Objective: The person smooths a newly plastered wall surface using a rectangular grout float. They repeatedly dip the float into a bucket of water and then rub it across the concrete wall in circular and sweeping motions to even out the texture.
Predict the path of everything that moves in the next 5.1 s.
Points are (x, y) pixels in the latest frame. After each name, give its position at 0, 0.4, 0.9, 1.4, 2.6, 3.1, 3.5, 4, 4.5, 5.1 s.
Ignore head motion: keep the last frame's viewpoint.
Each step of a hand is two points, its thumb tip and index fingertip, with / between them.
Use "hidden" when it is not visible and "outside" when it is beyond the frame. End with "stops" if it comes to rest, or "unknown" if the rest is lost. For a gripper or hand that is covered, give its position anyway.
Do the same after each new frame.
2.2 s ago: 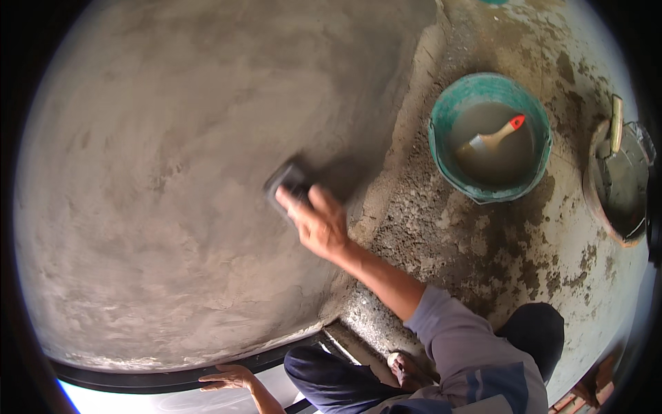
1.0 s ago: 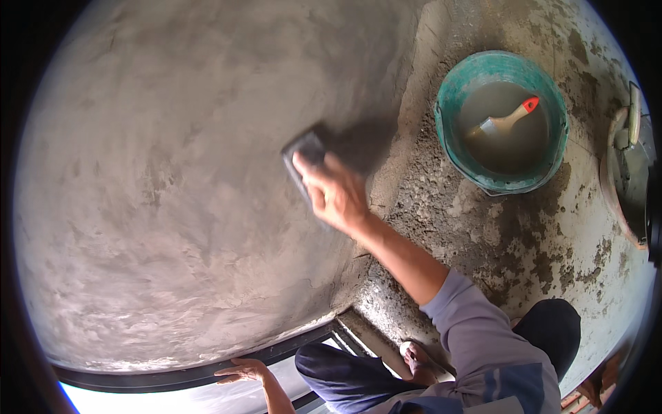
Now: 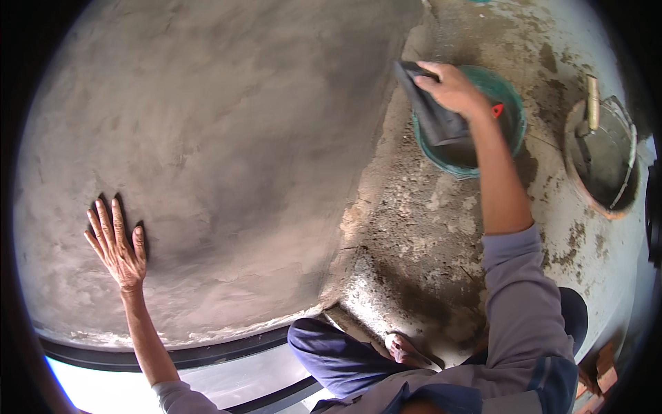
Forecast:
dark rectangular grout float: (430, 101) (283, 117) (297, 75) (324, 69) (350, 138) (265, 131) (176, 183) (149, 48) (118, 56) (481, 139)
left hand: (137, 224)/(112, 197) (136, 232)/(108, 205) (135, 230)/(106, 203) (136, 224)/(107, 196) (132, 230)/(107, 201) (140, 220)/(117, 194) (147, 239)/(116, 218) (107, 282)/(82, 287) (108, 282)/(84, 286) (105, 286)/(80, 290)
right hand: (418, 82)/(420, 67) (292, 126)/(276, 108) (292, 74)/(283, 54) (318, 59)/(311, 47) (352, 133)/(349, 113) (264, 140)/(247, 121) (178, 180)/(163, 178) (135, 56)/(127, 49) (103, 60)/(96, 56) (476, 137)/(467, 131)

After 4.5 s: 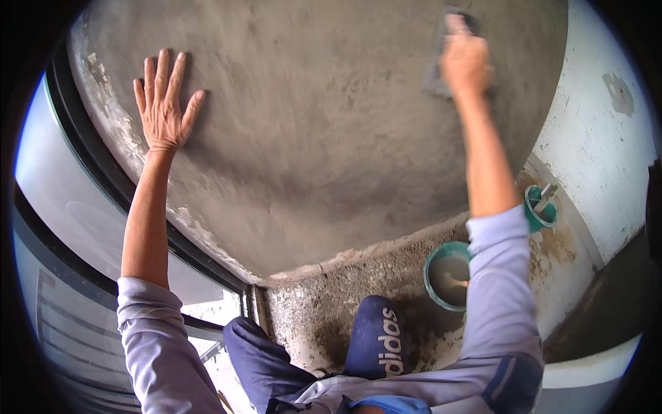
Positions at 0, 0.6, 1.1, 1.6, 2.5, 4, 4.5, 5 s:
dark rectangular grout float: (452, 54) (454, 288) (462, 242) (427, 89) (465, 84) (505, 195) (455, 289) (379, 133)
right hand: (452, 40)/(450, 24) (454, 285)/(451, 277) (466, 229)/(473, 216) (427, 87)/(434, 65) (463, 76)/(471, 61) (495, 175)/(499, 158) (459, 285)/(462, 283) (371, 150)/(377, 126)

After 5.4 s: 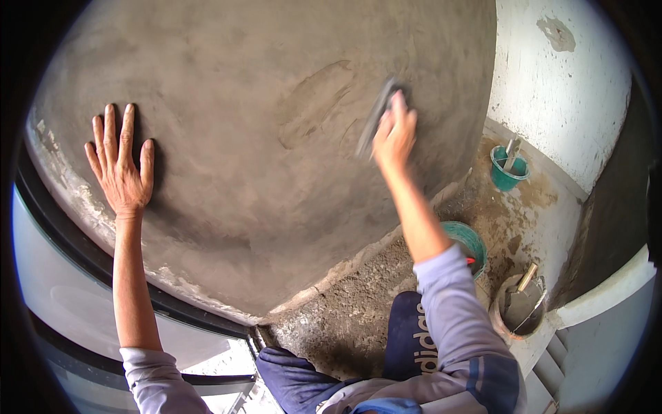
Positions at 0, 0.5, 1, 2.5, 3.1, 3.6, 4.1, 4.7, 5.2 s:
dark rectangular grout float: (381, 117) (366, 135) (324, 170) (346, 169) (353, 55) (262, 142) (371, 247) (470, 266) (272, 239)
left hand: (147, 137)/(130, 104) (150, 136)/(134, 103) (148, 137)/(131, 105) (146, 137)/(132, 105) (144, 139)/(131, 105) (108, 237)/(86, 223) (187, 338)/(171, 329) (456, 293)/(456, 279) (400, 288)/(389, 282)
right hand: (385, 111)/(398, 91) (363, 132)/(373, 108) (326, 164)/(330, 140) (351, 160)/(357, 138) (347, 28)/(349, 14) (238, 113)/(220, 89) (371, 248)/(350, 242) (466, 266)/(460, 262) (289, 241)/(261, 239)

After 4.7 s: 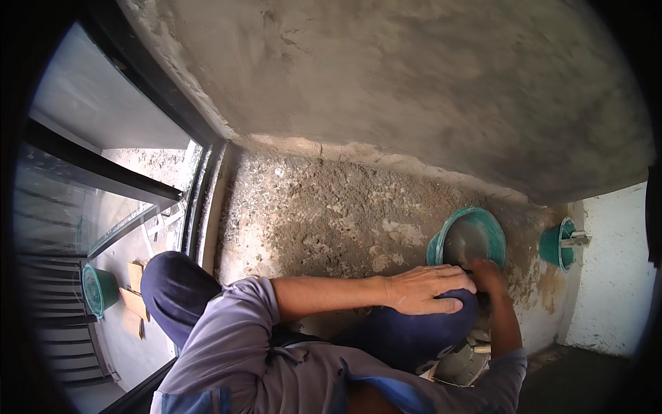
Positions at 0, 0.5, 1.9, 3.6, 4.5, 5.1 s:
dark rectangular grout float: (471, 279) (328, 12) (154, 11) (374, 164) (487, 256) (189, 7)
left hand: (456, 308)/(468, 291) (482, 291)/(492, 267) (158, 5)/outside (371, 160)/(393, 143) (482, 260)/(500, 250) (202, 7)/outside
right hand: (468, 276)/(467, 265) (352, 39)/outside (366, 220)/(356, 210) (380, 342)/(361, 318) (424, 342)/(415, 314) (432, 330)/(420, 299)

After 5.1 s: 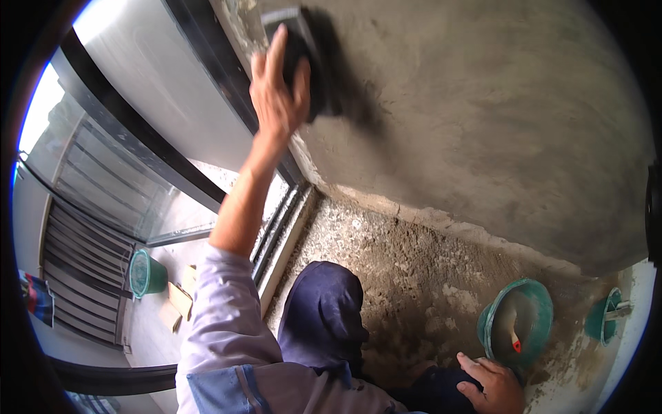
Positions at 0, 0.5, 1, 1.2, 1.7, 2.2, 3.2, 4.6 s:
dark rectangular grout float: (297, 62) (338, 152) (305, 82) (315, 114) (282, 136) (418, 222) (484, 240) (523, 210)
left hand: (308, 65)/(289, 31) (339, 158)/(336, 134) (300, 28)/outside (322, 116)/(313, 88) (295, 142)/(266, 126) (409, 220)/(387, 189) (473, 238)/(446, 216) unknown
right hand: (463, 388)/(461, 358) (488, 346)/(491, 318) (465, 322)/(460, 299) (468, 328)/(463, 308) (482, 337)/(478, 314) (477, 336)/(472, 312) (458, 314)/(450, 292) (529, 237)/(532, 198)

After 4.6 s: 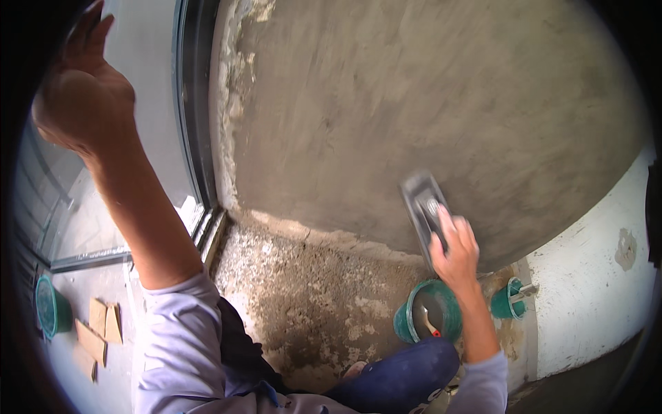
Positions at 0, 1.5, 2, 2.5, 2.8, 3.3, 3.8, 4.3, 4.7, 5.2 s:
dark rectangular grout float: (430, 219) (331, 152) (367, 165) (345, 70) (354, 75) (323, 25) (304, 99) (279, 64) (266, 76) (317, 72)
right hand: (436, 238)/(438, 210) (338, 171)/(310, 149) (374, 178)/(351, 155) (344, 88)/(324, 49) (359, 96)/(333, 66) (322, 41)/(295, 17) (312, 113)/(281, 93) (281, 81)/(256, 59) (273, 87)/(246, 71) (313, 87)/(285, 67)

